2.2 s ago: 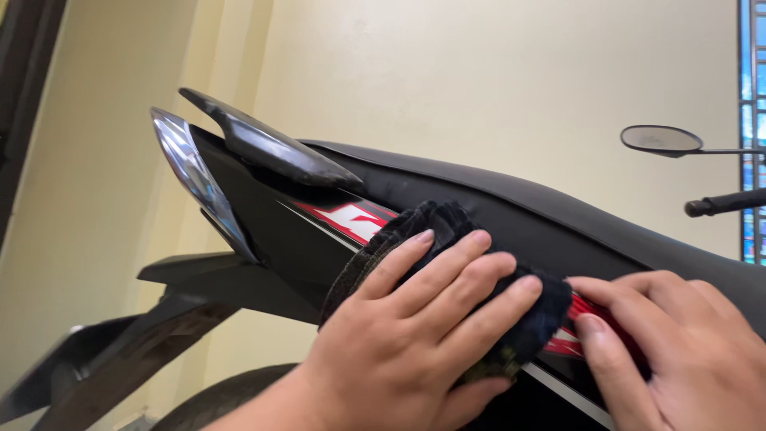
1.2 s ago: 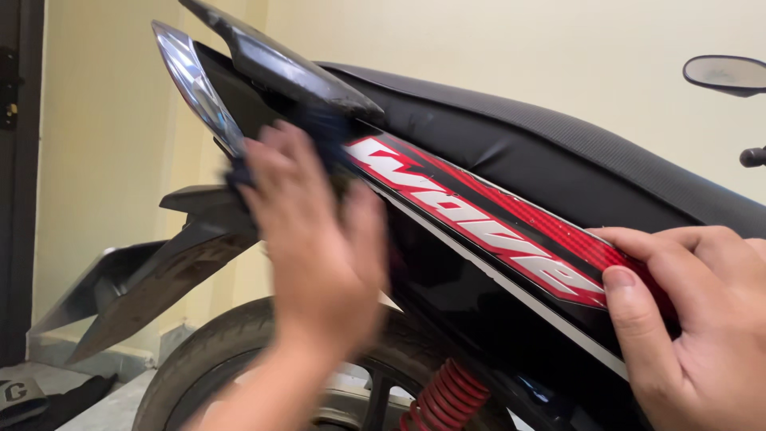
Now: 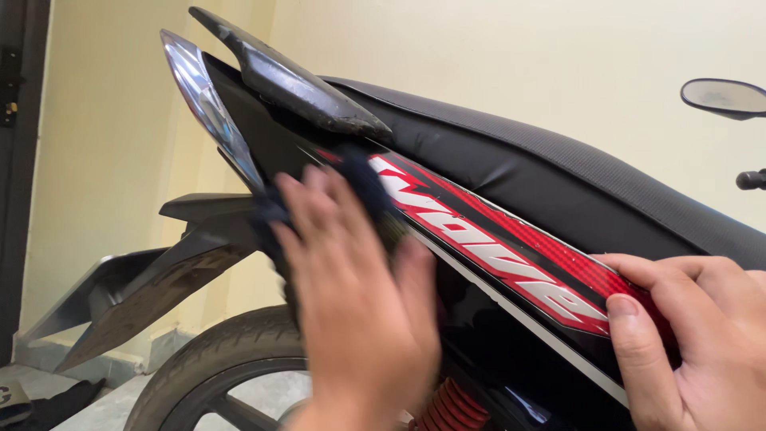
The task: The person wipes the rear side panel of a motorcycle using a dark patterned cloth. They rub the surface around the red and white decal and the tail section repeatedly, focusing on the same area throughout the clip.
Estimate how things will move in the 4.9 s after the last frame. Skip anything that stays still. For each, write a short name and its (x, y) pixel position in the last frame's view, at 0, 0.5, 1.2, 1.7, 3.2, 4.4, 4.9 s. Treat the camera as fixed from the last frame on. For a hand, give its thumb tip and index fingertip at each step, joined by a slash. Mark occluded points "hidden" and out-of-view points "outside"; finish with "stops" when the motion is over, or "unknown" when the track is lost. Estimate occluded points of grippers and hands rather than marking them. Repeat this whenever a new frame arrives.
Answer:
dark patterned cloth: (337, 221) (347, 238) (252, 159) (348, 215) (517, 299) (544, 370) (541, 323)
left hand: (420, 252)/(333, 186) (429, 267)/(344, 197) (318, 154)/(240, 128) (429, 245)/(330, 193) (335, 321)/(408, 134) (361, 318)/(402, 151) (352, 313)/(399, 155)
right hand: (628, 305)/(598, 266) (627, 303)/(595, 265) (628, 306)/(596, 268) (624, 309)/(602, 270) (533, 372)/(543, 258) outside/(451, 369) (519, 379)/(515, 279)

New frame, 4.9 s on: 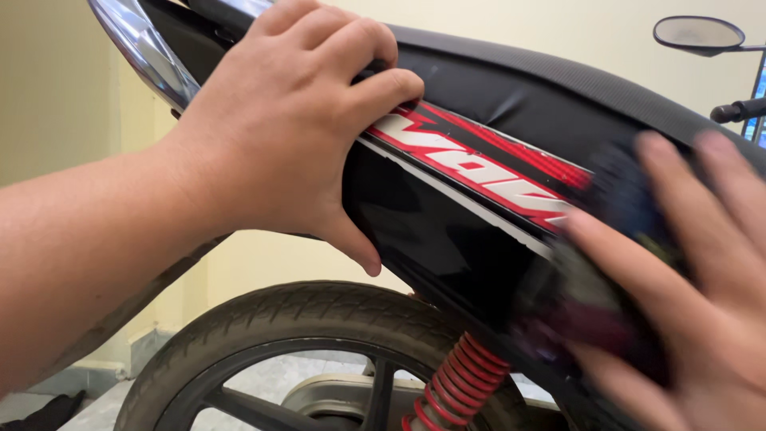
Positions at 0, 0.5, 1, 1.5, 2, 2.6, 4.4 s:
dark patterned cloth: (604, 269) (598, 260) (566, 280) (596, 273) (573, 265) (467, 198) hidden
left hand: (372, 287)/(415, 95) (387, 281)/(418, 101) (392, 276)/(414, 95) (377, 257)/(414, 95) (383, 259)/(412, 96) (390, 257)/(411, 98) (383, 262)/(408, 95)
right hand: (577, 334)/(575, 222) (570, 309)/(558, 222) (521, 361)/(507, 270) (545, 335)/(556, 232) (538, 317)/(528, 235) (427, 276)/(406, 184) unknown

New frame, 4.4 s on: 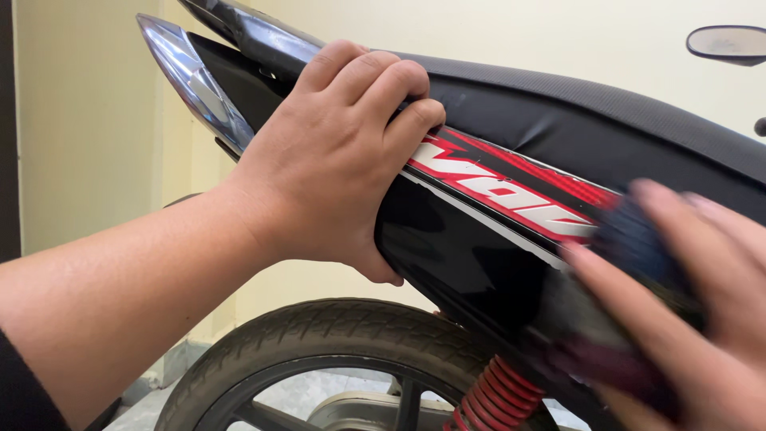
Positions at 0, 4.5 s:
left hand: (404, 285)/(430, 121) (393, 269)/(424, 114)

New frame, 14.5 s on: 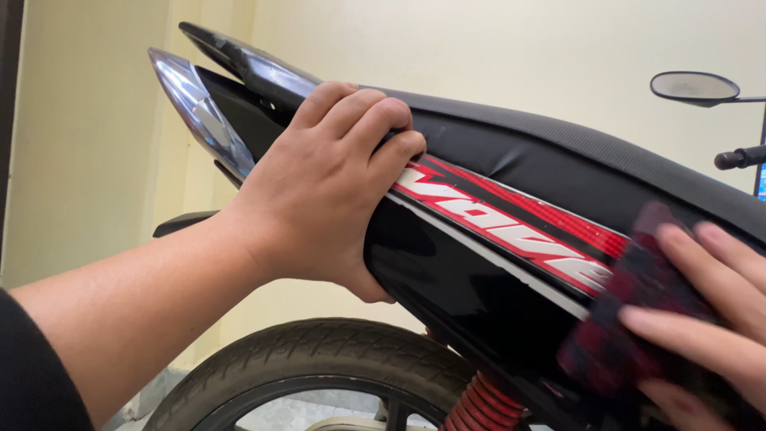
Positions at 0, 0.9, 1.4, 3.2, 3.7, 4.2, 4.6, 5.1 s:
dark patterned cloth: hidden (488, 255) (447, 203) hidden (586, 295) (594, 262) (633, 286) (611, 270)
left hand: (401, 301)/(414, 150) (394, 300)/(413, 142) (389, 288)/(407, 135) (404, 270)/(411, 128) (406, 275)/(411, 126) (401, 273)/(409, 121) stops

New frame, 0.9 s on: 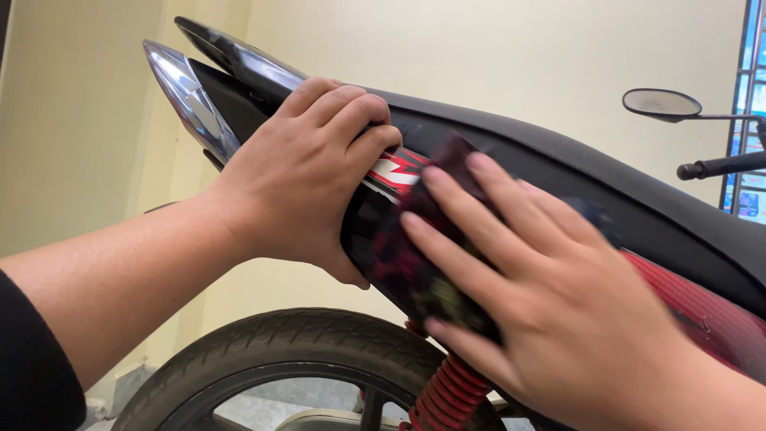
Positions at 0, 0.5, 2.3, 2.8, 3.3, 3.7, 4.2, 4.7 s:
dark patterned cloth: (455, 245) (419, 198) hidden (539, 283) (548, 253) (580, 275) (560, 260) (567, 277)
left hand: (372, 290)/(391, 143) (367, 279)/(386, 137) (381, 261)/(390, 130) (383, 266)/(390, 128) (378, 264)/(388, 123) (378, 262)/(385, 121) (377, 264)/(387, 118) (385, 268)/(389, 121)
right hand: (435, 341)/(418, 229) (411, 268)/(382, 196) unknown

